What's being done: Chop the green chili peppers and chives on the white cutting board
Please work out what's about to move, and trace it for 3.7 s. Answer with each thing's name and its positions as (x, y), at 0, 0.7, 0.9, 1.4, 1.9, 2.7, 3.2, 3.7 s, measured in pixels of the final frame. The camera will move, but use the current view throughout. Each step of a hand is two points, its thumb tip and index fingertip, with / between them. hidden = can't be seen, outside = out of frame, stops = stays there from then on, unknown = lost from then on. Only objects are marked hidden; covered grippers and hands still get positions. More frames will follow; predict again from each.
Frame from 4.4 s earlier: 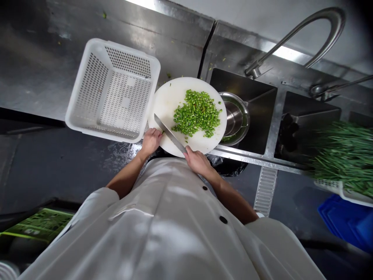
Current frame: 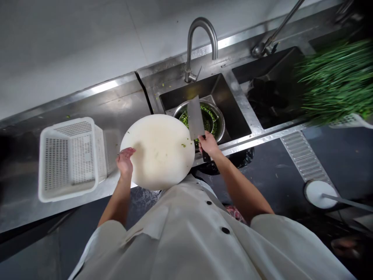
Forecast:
steel cleaver: (196, 121) (205, 115) (193, 120) (164, 133) (164, 133) hidden hidden hidden
empty white perforated basket: (70, 159) (70, 159) (70, 159) (78, 165) hidden hidden hidden hidden
pile of banded chive bundles: (341, 84) (341, 84) (341, 84) (341, 84) (341, 84) (346, 64) (330, 64) (352, 62)
left hand: (124, 152)/(128, 152) (126, 167)/(127, 171) (113, 174)/(107, 176) (113, 173)/(107, 178) (258, 154)/(258, 151) outside outside outside
right hand: (197, 137)/(195, 136) (217, 127)/(216, 127) (206, 134)/(206, 129) (196, 162)/(194, 155) (270, 187)/(266, 187) outside outside unknown

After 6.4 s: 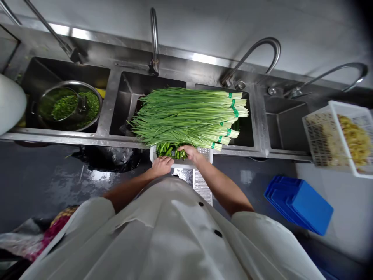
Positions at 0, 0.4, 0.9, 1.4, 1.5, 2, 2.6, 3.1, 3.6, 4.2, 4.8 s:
bunch of long green chilies: (180, 152) (191, 156) (196, 169) (178, 175) (161, 175) outside outside outside outside outside outside
left hand: (168, 163)/(170, 165) (170, 162)/(172, 163) (190, 158)/(191, 163) (182, 185)/(180, 178) (162, 193)/(163, 181) outside outside unknown
right hand: (177, 150)/(178, 149) (189, 159)/(189, 158) (192, 174)/(193, 172) (168, 207)/(170, 191) (145, 213)/(153, 190) outside outside outside outside outside outside

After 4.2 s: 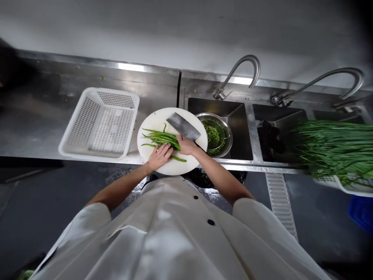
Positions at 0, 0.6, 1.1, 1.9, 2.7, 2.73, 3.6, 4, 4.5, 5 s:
steel cleaver: (184, 127) (185, 126) (197, 139) (190, 138) (191, 133) (190, 132) (215, 146) (193, 147) (255, 198) (251, 185)
bunch of long green chilies: (164, 141) (169, 143) (172, 136) (170, 140) (166, 140) (166, 141) (152, 132) stops
green chili stem trimmings: hidden hidden hidden hidden hidden hidden (189, 132) (191, 130) (262, 178) hidden
left hand: (170, 158)/(173, 150) (176, 152)/(174, 133) (184, 148)/(178, 125) (186, 147)/(179, 130) (184, 145)/(180, 132) (184, 145)/(180, 132) (175, 139)/(171, 123) (192, 131)/(188, 125) (254, 177)/(258, 176) (203, 160)/(204, 149)
right hand: (178, 152)/(175, 138) (203, 148)/(199, 138) (206, 161)/(203, 154) (202, 157)/(200, 151) (200, 152)/(199, 151) (198, 150)/(198, 149) (221, 163)/(221, 166) (197, 159)/(197, 161) (241, 216)/(237, 219) (242, 205)/(239, 208)

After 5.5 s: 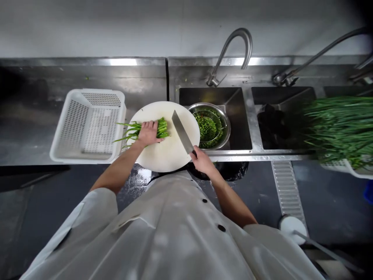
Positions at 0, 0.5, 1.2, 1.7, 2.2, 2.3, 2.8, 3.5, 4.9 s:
steel cleaver: (183, 133) (183, 132) (182, 129) (183, 134) (181, 132) (176, 128) (180, 134) (183, 129) (174, 132)
bunch of long green chilies: (146, 131) (161, 135) (160, 137) (159, 139) (158, 139) (158, 138) (157, 140) stops
left hand: (165, 140)/(158, 122) (179, 134)/(172, 124) (174, 131)/(176, 127) (173, 131)/(175, 128) (172, 131)/(174, 129) (172, 130)/(174, 129) (168, 133)/(169, 131) (176, 150)/(167, 131) (166, 135)/(168, 133)
right hand: (191, 154)/(190, 153) (190, 153)/(190, 151) (191, 152)/(191, 150) (191, 153)/(192, 150) (190, 151)/(190, 149) (186, 149)/(187, 147) (191, 155)/(191, 151) (192, 151)/(193, 148) (183, 153)/(185, 151)

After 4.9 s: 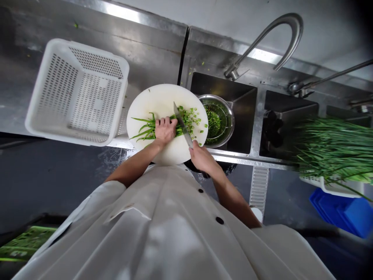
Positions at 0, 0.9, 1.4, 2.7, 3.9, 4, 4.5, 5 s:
steel cleaver: (183, 125) (182, 129) (177, 124) (170, 120) (180, 126) (183, 127) (178, 126) (180, 130)
left hand: (172, 126)/(174, 123) (171, 125)/(173, 123) (170, 125)/(172, 123) (163, 126)/(165, 122) (167, 126)/(167, 124) (168, 127)/(169, 125) stops
right hand: (190, 150)/(191, 147) (189, 150)/(190, 146) (186, 147)/(187, 143) (177, 144)/(179, 138) (188, 152)/(189, 147) (192, 155)/(193, 150) (189, 150)/(189, 144) (187, 152)/(188, 146)

